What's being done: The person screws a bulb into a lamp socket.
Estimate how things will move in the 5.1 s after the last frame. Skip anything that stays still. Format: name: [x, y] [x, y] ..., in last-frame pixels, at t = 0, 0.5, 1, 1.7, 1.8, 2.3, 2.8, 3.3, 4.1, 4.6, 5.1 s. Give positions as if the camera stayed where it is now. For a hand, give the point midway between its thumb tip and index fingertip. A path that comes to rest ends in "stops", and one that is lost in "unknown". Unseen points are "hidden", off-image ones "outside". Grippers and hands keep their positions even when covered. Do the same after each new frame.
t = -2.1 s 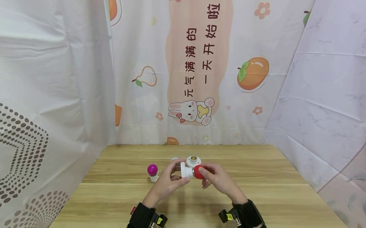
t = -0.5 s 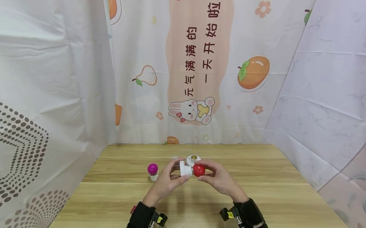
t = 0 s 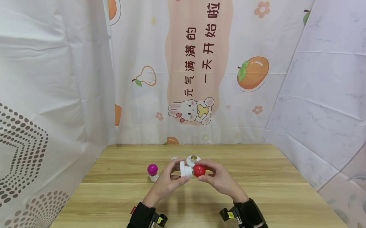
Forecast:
red light bulb: [199, 170] [199, 171] [199, 171] [199, 171] [199, 171] [196, 167] [196, 164] [195, 161] [192, 163] [194, 166] [198, 171]
white round lamp socket: [185, 170] [186, 171] [186, 171] [186, 171] [186, 171] [184, 168] [183, 168] [183, 168] [186, 174] [189, 177] [195, 182]
left hand: [190, 169] [191, 169] [191, 170] [192, 171] [191, 171] [188, 168] [187, 167] [187, 168] [189, 174] [194, 178] [201, 183]
right hand: [199, 172] [198, 172] [199, 172] [199, 171] [199, 171] [198, 171] [190, 182] [189, 177] [191, 179] [194, 182] [200, 187]

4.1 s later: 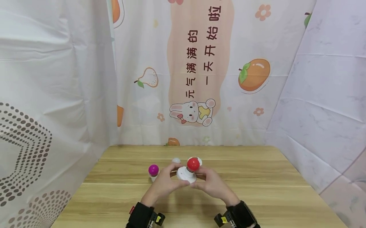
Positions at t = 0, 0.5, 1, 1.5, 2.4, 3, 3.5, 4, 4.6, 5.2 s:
red light bulb: [193, 164] [195, 167] [199, 172] [198, 180] [198, 185] [199, 185] [198, 185] [205, 180] [214, 175] [217, 174]
white round lamp socket: [186, 175] [192, 177] [198, 181] [199, 188] [200, 193] [200, 193] [200, 194] [204, 189] [212, 183] [216, 182]
left hand: [190, 175] [195, 178] [202, 184] [205, 193] [203, 199] [201, 200] [201, 199] [200, 197] [203, 177] [202, 166]
right hand: [191, 180] [194, 183] [201, 188] [203, 196] [202, 201] [202, 201] [203, 202] [208, 195] [217, 190] [221, 188]

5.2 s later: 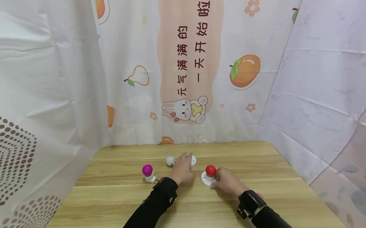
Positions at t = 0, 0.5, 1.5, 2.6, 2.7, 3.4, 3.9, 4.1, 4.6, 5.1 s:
white round lamp socket with brass interior: [193, 160] [193, 160] [195, 172] [191, 190] [191, 190] [186, 191] [186, 189] [186, 190] [187, 190] [185, 182]
left hand: [196, 164] [196, 162] [198, 175] [196, 193] [195, 194] [191, 195] [193, 194] [194, 195] [193, 193] [189, 182]
right hand: [215, 185] [217, 185] [218, 185] [218, 185] [219, 186] [209, 189] [193, 190] [192, 193] [192, 194] [191, 185]

